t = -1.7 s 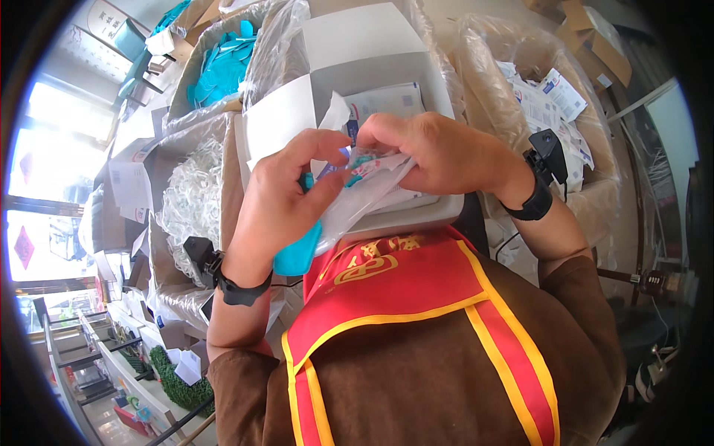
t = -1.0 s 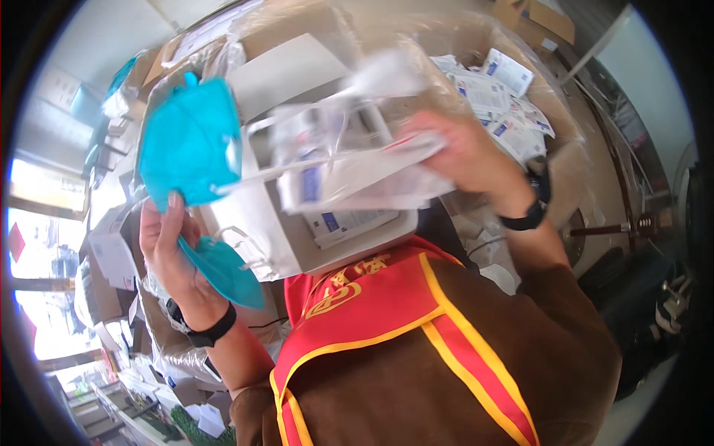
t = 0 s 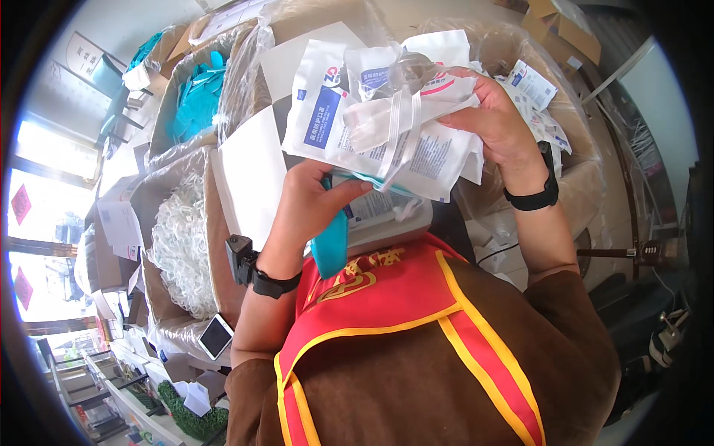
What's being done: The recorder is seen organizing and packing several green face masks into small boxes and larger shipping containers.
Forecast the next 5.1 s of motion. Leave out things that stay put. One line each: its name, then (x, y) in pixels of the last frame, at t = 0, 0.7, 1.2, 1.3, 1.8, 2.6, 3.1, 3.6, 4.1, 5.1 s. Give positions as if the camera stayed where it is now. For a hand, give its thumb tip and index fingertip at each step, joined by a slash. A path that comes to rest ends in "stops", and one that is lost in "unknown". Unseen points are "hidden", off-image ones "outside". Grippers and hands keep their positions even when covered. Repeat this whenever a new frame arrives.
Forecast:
stack of teal face masks: (329, 240) (301, 235) (288, 238) (291, 227) (222, 243) (261, 263) (295, 266) (332, 240) (308, 227) (307, 280)
teal face mask: (374, 182) (322, 139) (370, 133) (355, 145) hidden hidden hidden hidden hidden hidden
white printed mask packets: (374, 209) (374, 209) (374, 209) (374, 209) (374, 209) (373, 201) (364, 191) (369, 199) (381, 165) (359, 228)
left hand: (364, 192)/(359, 166) (289, 148)/(292, 152) (243, 149)/(265, 146) (238, 145)/(265, 143) (143, 196)/(171, 207) (223, 194)/(229, 222) (310, 201)/(301, 187) (317, 173)/(315, 178) (276, 149)/(284, 169) (324, 217)/(327, 195)
right hand: (444, 116)/(429, 80) (504, 94)/(498, 71) (390, 109)/(394, 108) (375, 134)/(380, 126) (325, 157)/(337, 145) (348, 183)/(343, 175) (356, 173)/(357, 169) (338, 176)/(343, 165) (343, 238)/(345, 233) (329, 205)/(321, 195)

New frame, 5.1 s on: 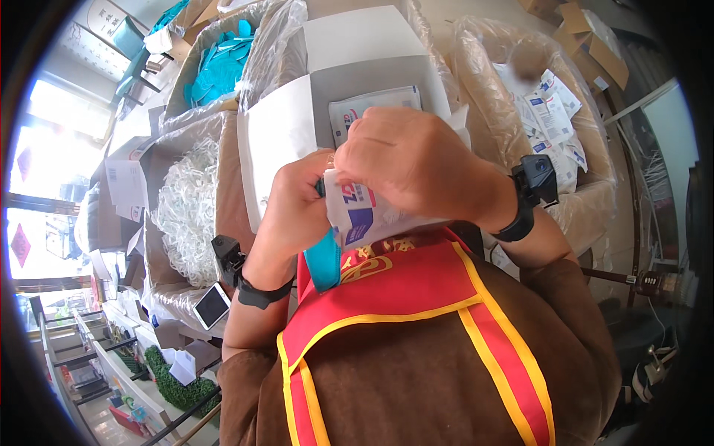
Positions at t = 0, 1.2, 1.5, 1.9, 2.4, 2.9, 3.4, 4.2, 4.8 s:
stack of teal face masks: (322, 256) (350, 213) (322, 208) (295, 204) (292, 209) (307, 186) (241, 224) (287, 221) (343, 197)
pair of teal face masks: hidden (386, 114) (371, 122) (357, 140) (371, 91) hidden hidden hidden hidden
white printed mask packets: (371, 106) (371, 106) (371, 106) (371, 106) (371, 106) (371, 106) (371, 106) (357, 124) (366, 132)
left hand: (349, 193)/(355, 171) (360, 130)/(350, 132) (305, 128)/(308, 139) (295, 137)/(291, 131) (237, 123)/(260, 114) (241, 119)/(272, 135) (175, 169)/(194, 194) (255, 149)/(258, 171) (327, 126)/(324, 130)
right hand: (360, 179)/(355, 167) (419, 111)/(414, 85) (428, 107)/(420, 96) (439, 149)/(432, 141) (406, 99)/(409, 95) (350, 208)/(344, 192) (367, 113)/(361, 107) (371, 133)/(361, 119) (372, 114)/(367, 103)

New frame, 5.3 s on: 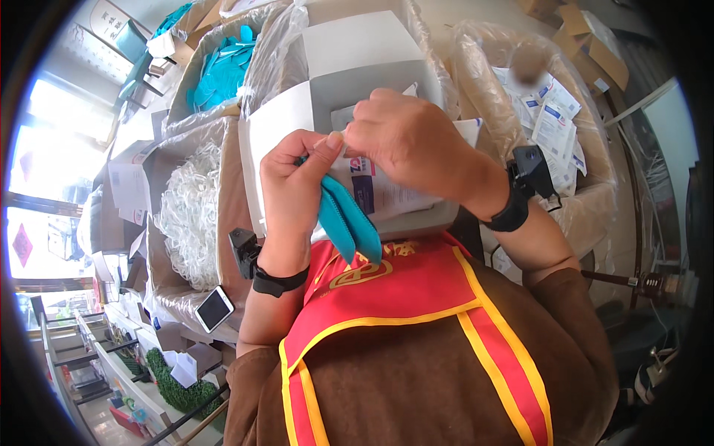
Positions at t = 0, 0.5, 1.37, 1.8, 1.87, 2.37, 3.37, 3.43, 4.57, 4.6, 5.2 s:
stack of teal face masks: (347, 220) (308, 209) (296, 208) (307, 256) (315, 259) (311, 257) (332, 230) (332, 238) (348, 222) (341, 223) (324, 215)
white printed mask packets: (388, 178) (345, 153) (341, 200) (357, 186) (352, 198) (375, 203) (358, 163) (364, 163) hidden hidden hidden
pair of teal face masks: hidden hidden (343, 197) hidden hidden hidden (367, 149) (365, 152) (380, 122) (376, 123) (348, 132)
left hand: (338, 141)/(337, 150) (294, 136)/(296, 138) (281, 127)/(286, 137) (337, 191)/(331, 155) (341, 192)/(338, 156) (332, 186)/(339, 167) (330, 177)/(330, 153) (336, 178)/(338, 151) (360, 145)/(344, 145) (352, 144)/(337, 145) (317, 122)/(318, 116)
right hand: (361, 150)/(366, 142) (391, 219)/(394, 216) (398, 246)/(420, 243) (374, 145)/(385, 141) (368, 147)/(381, 142) (377, 142)/(388, 137) (429, 142)/(420, 108) (434, 145)/(425, 119) (419, 100)/(418, 85) (422, 98)/(422, 85) (400, 127)/(399, 117)

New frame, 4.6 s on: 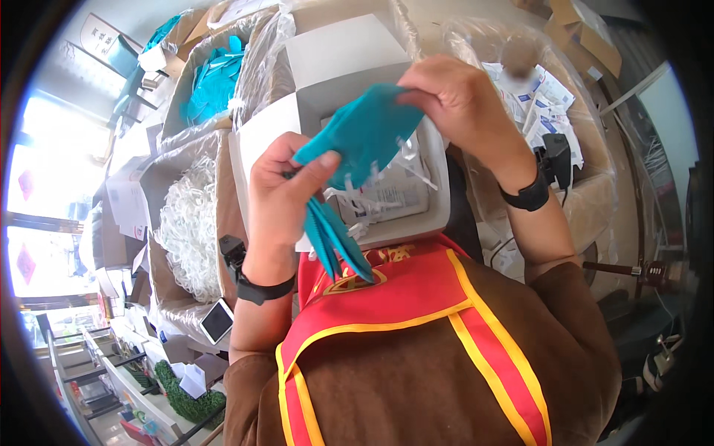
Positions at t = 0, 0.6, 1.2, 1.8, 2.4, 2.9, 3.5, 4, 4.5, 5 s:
stack of teal face masks: (332, 236) (315, 229) (305, 185) (372, 247) (304, 133) (285, 106) (186, 142) (346, 254) (357, 259) (357, 264)
pair of teal face masks: (361, 134) (333, 146) hidden hidden hidden hidden hidden hidden hidden hidden
left hand: (338, 157)/(324, 159) (302, 137)/(303, 130) (245, 111)/(267, 124) (327, 209)/(349, 208) (291, 187)/(296, 109) (296, 149)/(289, 106) (167, 187)/(216, 117) (319, 247)/(330, 211) (308, 261)/(334, 235) (318, 263)/(333, 226)
right hand: (407, 104)/(406, 91) (385, 137)/(383, 128) (325, 199)/(312, 152) (394, 256)/(373, 200) (331, 137)/(302, 74) (349, 158)/(322, 114) (355, 222)/(359, 225) (379, 182)/(370, 172) (379, 197)/(378, 191) (401, 222)/(411, 210)

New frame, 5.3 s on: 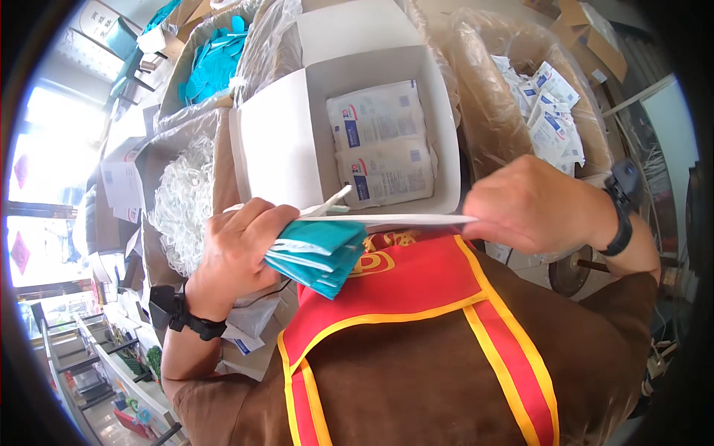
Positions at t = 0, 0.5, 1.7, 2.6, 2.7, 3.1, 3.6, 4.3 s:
stack of teal face masks: (318, 251) (294, 230) (352, 263) (329, 240) (313, 239) (160, 165) (168, 206) (283, 177)
left hand: (290, 245)/(290, 213) (260, 228)/(278, 197) (323, 246)/(336, 216) (293, 232)/(306, 198) (276, 235)/(287, 200) (154, 170)/(145, 147) (177, 162)/(253, 154) (273, 190)/(285, 137)
right hand: (472, 242)/(498, 220) (466, 151)/(464, 167) (368, 210)/(374, 196) (400, 209)/(424, 217) (433, 217)/(453, 231) (484, 119)/(485, 145) (375, 74)/(351, 110) (391, 17)/(373, 68)

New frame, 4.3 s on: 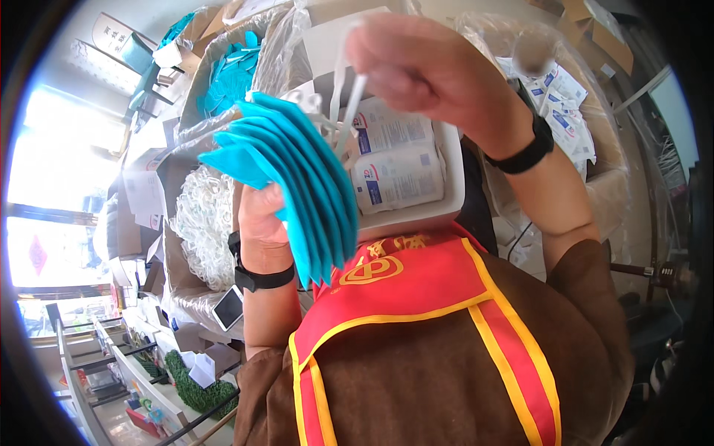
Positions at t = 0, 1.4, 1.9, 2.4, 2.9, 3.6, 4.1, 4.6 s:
stack of teal face masks: (296, 178) (218, 118) (324, 242) (208, 144) (258, 66) (230, 74) (254, 79) (236, 66)
left hand: (286, 189)/(298, 142) (196, 130)/(219, 102) (283, 235)/(293, 209) (201, 157)/(208, 131) (237, 70)/(268, 51) (204, 78)/(219, 61) (225, 80)/(245, 57) (224, 70)/(248, 59)
right hand: (372, 31)/(364, 76) (372, 167)/(385, 179) (452, 220)/(473, 239) (436, 109)/(439, 146) (340, 148)/(342, 211) (355, 227)/(362, 247) (371, 130)/(359, 143) (346, 223)/(345, 245)

